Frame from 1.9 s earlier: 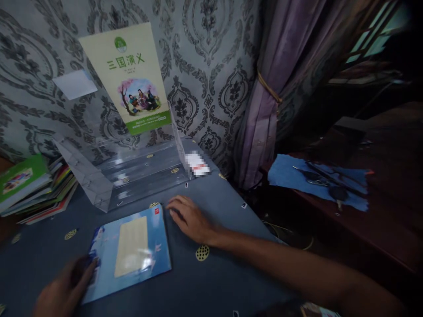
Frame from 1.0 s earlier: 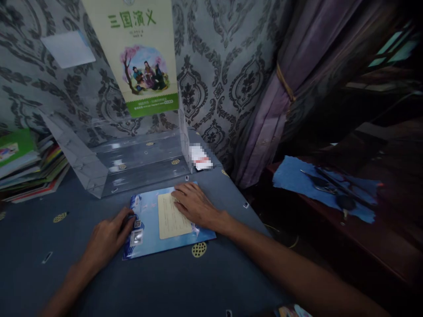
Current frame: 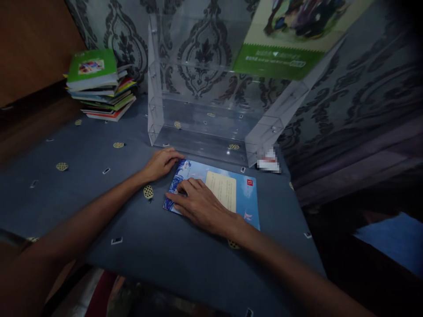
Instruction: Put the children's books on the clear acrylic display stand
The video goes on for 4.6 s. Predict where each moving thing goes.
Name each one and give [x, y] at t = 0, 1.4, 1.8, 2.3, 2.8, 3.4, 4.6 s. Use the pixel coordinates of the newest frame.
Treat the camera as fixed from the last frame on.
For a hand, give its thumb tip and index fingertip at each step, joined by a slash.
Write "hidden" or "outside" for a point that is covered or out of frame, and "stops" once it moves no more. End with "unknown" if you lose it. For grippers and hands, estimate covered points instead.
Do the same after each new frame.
blue children's book: [213, 195] [214, 202] [210, 212] [207, 208] [206, 209] [209, 212] [180, 216]
left hand: [176, 158]/[185, 159] [188, 215]/[204, 201] [208, 203]/[212, 189] [248, 238]/[253, 217] [237, 260]/[252, 228] [214, 272]/[232, 258] [171, 182]/[174, 171]
right hand: [173, 204]/[166, 195] [227, 182]/[223, 172] [241, 183]/[229, 179] [251, 178]/[232, 180] [248, 180]/[233, 183] [238, 190]/[228, 190] [174, 195]/[173, 176]

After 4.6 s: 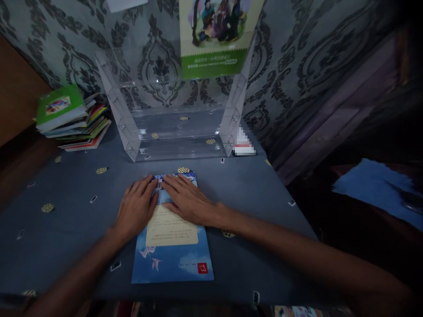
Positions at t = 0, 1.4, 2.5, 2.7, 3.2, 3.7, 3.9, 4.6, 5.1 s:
blue children's book: [173, 222] [174, 224] [174, 222] [176, 220] [173, 198] stops
left hand: [157, 192]/[158, 181] [162, 185]/[175, 176] [168, 201]/[172, 184] [160, 212]/[168, 195] [161, 189]/[165, 182] [182, 171]/[192, 164] [186, 169]/[197, 164] [183, 178]/[197, 173] [182, 181]/[196, 178]
right hand: [162, 204]/[158, 186] [189, 192]/[182, 181] [194, 198]/[187, 191] [192, 203]/[185, 195] [187, 190]/[181, 179] [200, 177]/[189, 172] [202, 181]/[190, 178] [200, 185]/[190, 183] [201, 191]/[192, 190]

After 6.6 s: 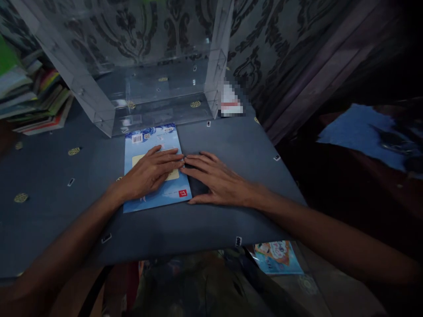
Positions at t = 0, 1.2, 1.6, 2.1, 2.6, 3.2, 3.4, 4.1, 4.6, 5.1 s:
blue children's book: [155, 166] [156, 162] [156, 165] [153, 165] [152, 165] [151, 168] [149, 172] [126, 174] [125, 173] [129, 169]
left hand: [171, 169]/[186, 164] [170, 188]/[188, 184] [171, 209]/[188, 196] [160, 224]/[175, 203] [131, 225]/[148, 202] [131, 215]/[137, 200] [126, 215]/[131, 202] [113, 185]/[113, 176] [163, 175]/[158, 163] [162, 165]/[160, 159]
right hand: [187, 203]/[177, 172] [193, 205]/[187, 191] [194, 207]/[190, 198] [192, 208]/[187, 204] [193, 207]/[184, 204] [182, 232]/[177, 216] [172, 246]/[176, 227] [117, 257]/[119, 244] [176, 166]/[167, 166] [185, 152]/[169, 149]

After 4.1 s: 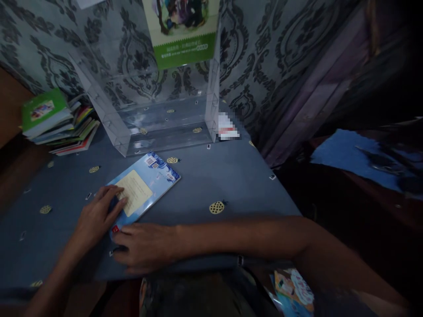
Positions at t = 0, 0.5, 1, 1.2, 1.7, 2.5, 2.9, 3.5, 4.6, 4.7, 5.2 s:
blue children's book: [136, 189] [136, 189] [139, 185] [139, 185] [139, 185] [136, 189] [136, 190] [137, 187] [173, 175] [175, 174] [173, 168]
left hand: [125, 199]/[125, 191] [168, 192]/[164, 181] [168, 182]/[166, 177] [167, 181]/[165, 177] [169, 183]/[168, 178] [168, 192]/[166, 179] [167, 195]/[167, 181] [130, 218]/[125, 199] [155, 205]/[161, 191] [154, 203]/[162, 189] [151, 189]/[156, 185]
right hand: [122, 270]/[124, 258] [180, 183]/[172, 183] [188, 172]/[175, 169] [188, 172]/[176, 168] [188, 175]/[173, 174] [187, 187]/[173, 188] [185, 188]/[173, 189] [182, 191]/[170, 188] [207, 193]/[201, 183] [205, 193]/[201, 180] [200, 182]/[195, 174]

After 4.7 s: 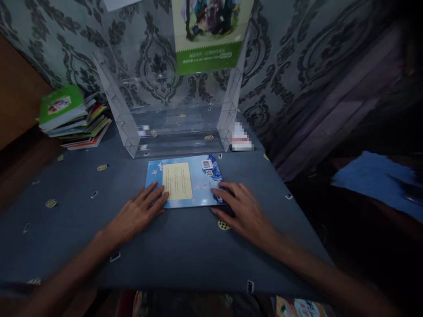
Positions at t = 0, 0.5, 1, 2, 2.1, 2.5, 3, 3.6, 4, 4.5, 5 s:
blue children's book: [183, 181] [183, 175] [183, 170] [151, 177] [153, 179] [148, 204] [159, 209] [164, 206] [164, 205] stops
left hand: [159, 209]/[169, 195] [158, 195]/[163, 190] [159, 182]/[156, 185] [139, 99]/[129, 127] [162, 99]/[144, 120] [195, 155]/[173, 153] [179, 154]/[181, 160] [177, 179]/[179, 168] [184, 180]/[197, 170] [180, 184]/[195, 178] [177, 199]/[194, 193]
right hand: [214, 205]/[210, 191] [210, 193]/[205, 184] [207, 180]/[207, 180] [174, 212]/[175, 215] [166, 217]/[165, 216] [168, 217]/[163, 208] [197, 182]/[196, 170] [201, 174]/[201, 164] [203, 174]/[203, 164] [201, 175]/[201, 166] [200, 178]/[199, 169]

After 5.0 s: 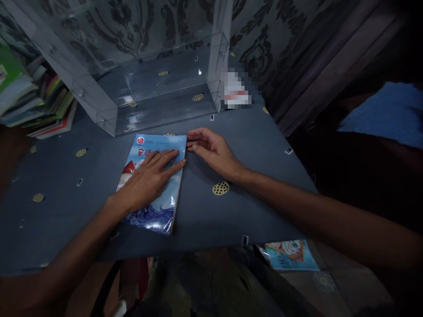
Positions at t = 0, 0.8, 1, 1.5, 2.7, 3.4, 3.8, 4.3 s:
blue children's book: [152, 180] [149, 180] [149, 181] [147, 183] [137, 175] [135, 175] [134, 181] [133, 180]
left hand: [167, 174]/[185, 164] [162, 215]/[179, 205] [164, 233]/[174, 218] [177, 197]/[171, 168] [174, 167]/[170, 165] [176, 169]/[171, 165] [155, 163]/[153, 156] [127, 160]/[125, 154]
right hand: [188, 147]/[186, 137] [186, 149]/[185, 141] [185, 149]/[185, 141] [187, 148]/[181, 134] [196, 145]/[188, 138] [190, 159]/[177, 155] [187, 169]/[176, 168] [184, 162]/[166, 158]

